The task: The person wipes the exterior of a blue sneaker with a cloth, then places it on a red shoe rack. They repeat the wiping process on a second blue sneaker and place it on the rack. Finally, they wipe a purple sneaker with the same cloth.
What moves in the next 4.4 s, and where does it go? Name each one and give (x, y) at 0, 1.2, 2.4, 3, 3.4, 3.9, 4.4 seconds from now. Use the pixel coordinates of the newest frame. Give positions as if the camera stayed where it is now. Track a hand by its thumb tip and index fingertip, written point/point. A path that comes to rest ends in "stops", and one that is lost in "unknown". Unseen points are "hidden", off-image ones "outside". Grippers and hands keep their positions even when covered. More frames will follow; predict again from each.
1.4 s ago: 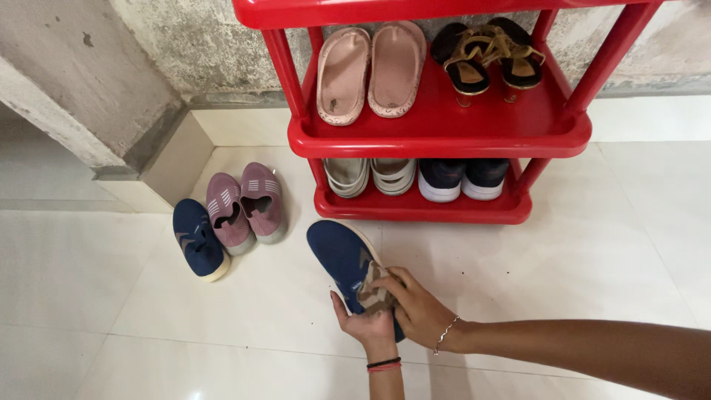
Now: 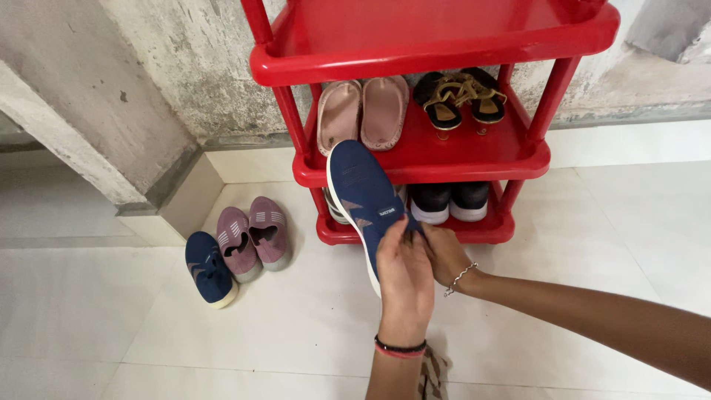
blue sneaker: (369, 209) outside outside outside outside stops
blue sneaker: (210, 269) (210, 269) (210, 269) (210, 269) (210, 269) (210, 269) (181, 288)
left hand: (396, 225)/(399, 215) outside outside outside (423, 75)/(416, 5) (237, 167)/(220, 134) (161, 261)/(149, 255)
right hand: (413, 237)/(415, 237) outside outside outside (431, 23)/outside (275, 158)/(260, 129) (204, 226)/(199, 216)

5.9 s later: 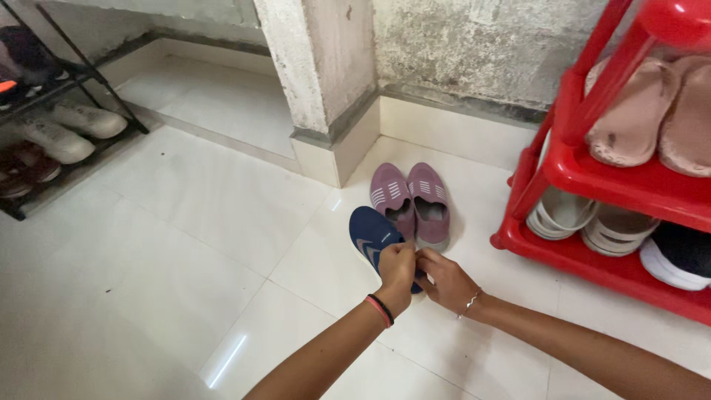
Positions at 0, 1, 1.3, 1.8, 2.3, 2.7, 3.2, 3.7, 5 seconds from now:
blue sneaker: (381, 244) (550, 305) (552, 316) (574, 300) (567, 294) (589, 317) (601, 324) (593, 328) (582, 330)
left hand: (410, 247)/(415, 250) (611, 324)/(609, 316) (593, 353)/(597, 346) (611, 348)/(615, 331) (584, 342)/(611, 330) (619, 355)/(659, 359) (618, 377)/(654, 351) (617, 386)/(652, 362) (641, 373)/(646, 348)
right hand: (419, 281)/(413, 267) outside outside outside outside outside (683, 382)/(651, 357) (651, 384)/(632, 362) (681, 359)/(665, 322)

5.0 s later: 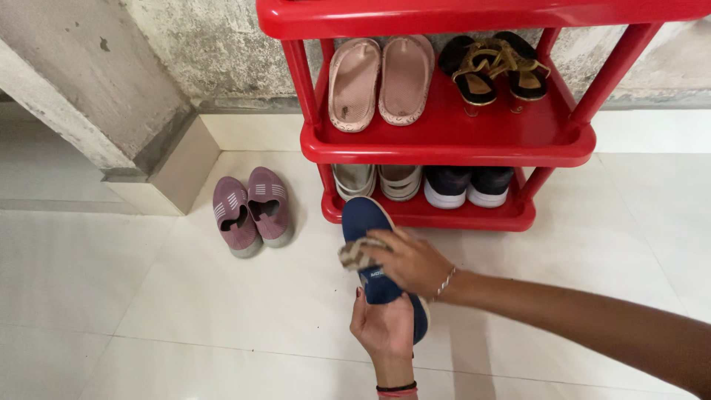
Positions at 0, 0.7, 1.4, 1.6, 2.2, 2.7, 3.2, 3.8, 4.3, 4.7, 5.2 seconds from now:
blue sneaker: (380, 270) (383, 275) (390, 272) (391, 273) (386, 265) (391, 262) (409, 266) (413, 266) (390, 266) (394, 269) (395, 271)
brown and beige patterned cloth: (360, 254) (361, 231) (369, 193) (373, 188) (397, 228) (393, 249) (401, 201) (402, 193) (368, 266) (379, 216) (386, 211)
left hand: (359, 290)/(368, 269) (350, 288)/(370, 265) (375, 280)/(387, 265) (375, 281)/(388, 268) (373, 279)/(383, 262) (361, 274)/(386, 249) (372, 282)/(403, 256) (375, 281)/(408, 255) (358, 282)/(380, 257) (365, 279)/(395, 260) (369, 282)/(396, 260)
right hand: (383, 268)/(361, 245) (379, 248)/(368, 221) (381, 207)/(374, 174) (386, 203)/(379, 177) (411, 244)/(404, 218) (410, 272)/(399, 249) (411, 222)/(397, 197) (412, 209)/(399, 187) (385, 275)/(365, 265) (395, 240)/(379, 217) (404, 219)/(390, 205)

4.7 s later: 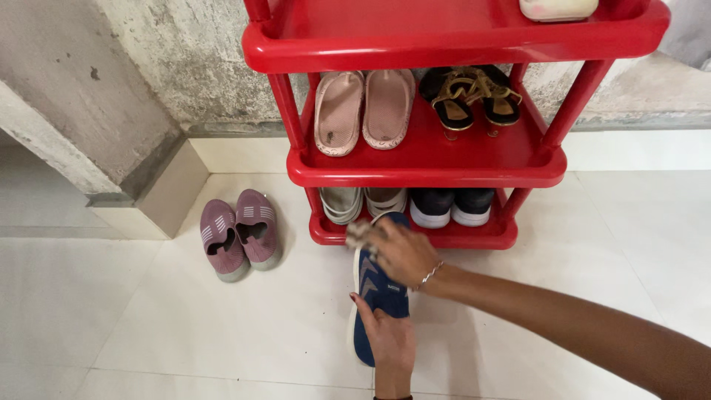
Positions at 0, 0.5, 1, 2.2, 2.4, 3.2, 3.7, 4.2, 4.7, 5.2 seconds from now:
blue sneaker: (381, 287) (382, 289) (383, 284) (376, 289) (378, 283) (372, 287) (368, 283) (358, 280) (363, 281) (366, 278)
brown and beige patterned cloth: (363, 236) (370, 230) (350, 297) (382, 212) (355, 292) (362, 226) (367, 220) (366, 249) (361, 235) (368, 235)
left hand: (352, 297)/(382, 278) (356, 301)/(383, 278) (428, 310)/(411, 302) (403, 304)/(406, 297) (353, 306)/(369, 279) (340, 309)/(359, 284) (334, 307)/(357, 283) (325, 308)/(353, 281) (333, 303)/(354, 280) (349, 297)/(351, 281)
right hand: (381, 258)/(365, 235) (390, 237)/(375, 224) (372, 294)/(352, 293) (398, 228)/(382, 212) (376, 302)/(356, 294) (379, 228)/(364, 215) (381, 242)/(374, 211) (377, 281)/(376, 241) (379, 259)/(372, 225) (381, 259)/(379, 226)

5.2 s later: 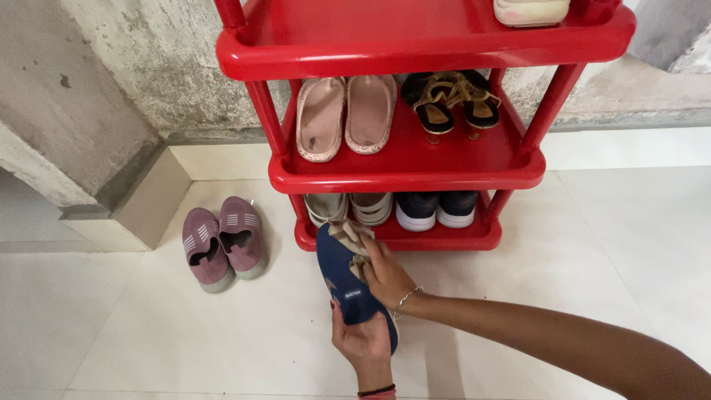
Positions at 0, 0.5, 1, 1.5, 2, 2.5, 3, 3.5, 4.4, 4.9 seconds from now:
blue sneaker: (351, 284) (351, 285) (364, 289) (343, 264) (356, 259) (389, 266) (369, 271) (371, 283) (380, 285) (392, 291)
brown and beige patterned cloth: (352, 241) (345, 236) (357, 240) (382, 295) (408, 309) (390, 213) (371, 255) (363, 230) (363, 263) (319, 304)
left hand: (334, 305)/(336, 288) (340, 301)/(342, 285) (347, 303)/(348, 287) (335, 286)/(335, 273) (339, 279)/(342, 263) (365, 280)/(377, 261) (346, 281)/(370, 259) (390, 287)/(395, 278) (403, 293)/(398, 294) (402, 292)/(397, 288)
right hand: (366, 265)/(363, 232) (364, 257)/(357, 227) (373, 261)/(368, 233) (392, 318)/(386, 289) (408, 303)/(404, 292) (396, 213)/(399, 192) (388, 291)/(381, 250) (383, 255)/(361, 235) (385, 271)/(366, 263) (335, 309)/(318, 313)

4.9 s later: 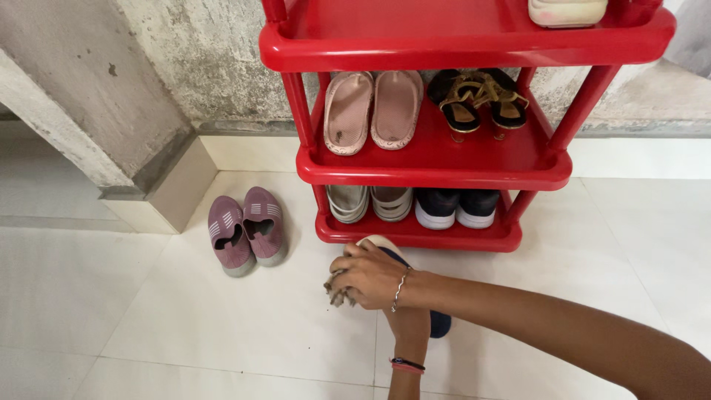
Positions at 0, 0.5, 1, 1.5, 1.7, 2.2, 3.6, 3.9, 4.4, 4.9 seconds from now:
blue sneaker: (409, 283) (407, 299) (404, 292) (390, 266) (391, 254) (393, 269) (375, 210) (383, 195) (426, 132) (481, 25)
brown and beige patterned cloth: (339, 289) (354, 259) (368, 260) (388, 229) (364, 266) (380, 206) (431, 370) stops
left hand: (418, 285)/(413, 281) (406, 296)/(407, 298) (379, 286)/(385, 281) (377, 287)/(373, 277) (370, 284)/(374, 266) (379, 280)/(383, 272) (362, 237)/(368, 221) (376, 229)/(383, 208) (466, 205)/(469, 180) (523, 156)/(478, 80)
right hand: (354, 294)/(338, 297) (384, 253)/(359, 256) (400, 275)/(369, 260) (410, 252)/(395, 234) (398, 290)/(376, 266) (401, 236)/(391, 196) (402, 308)/(400, 255) (410, 293)/(411, 225) (467, 206)/(461, 187) (512, 88)/(482, 101)

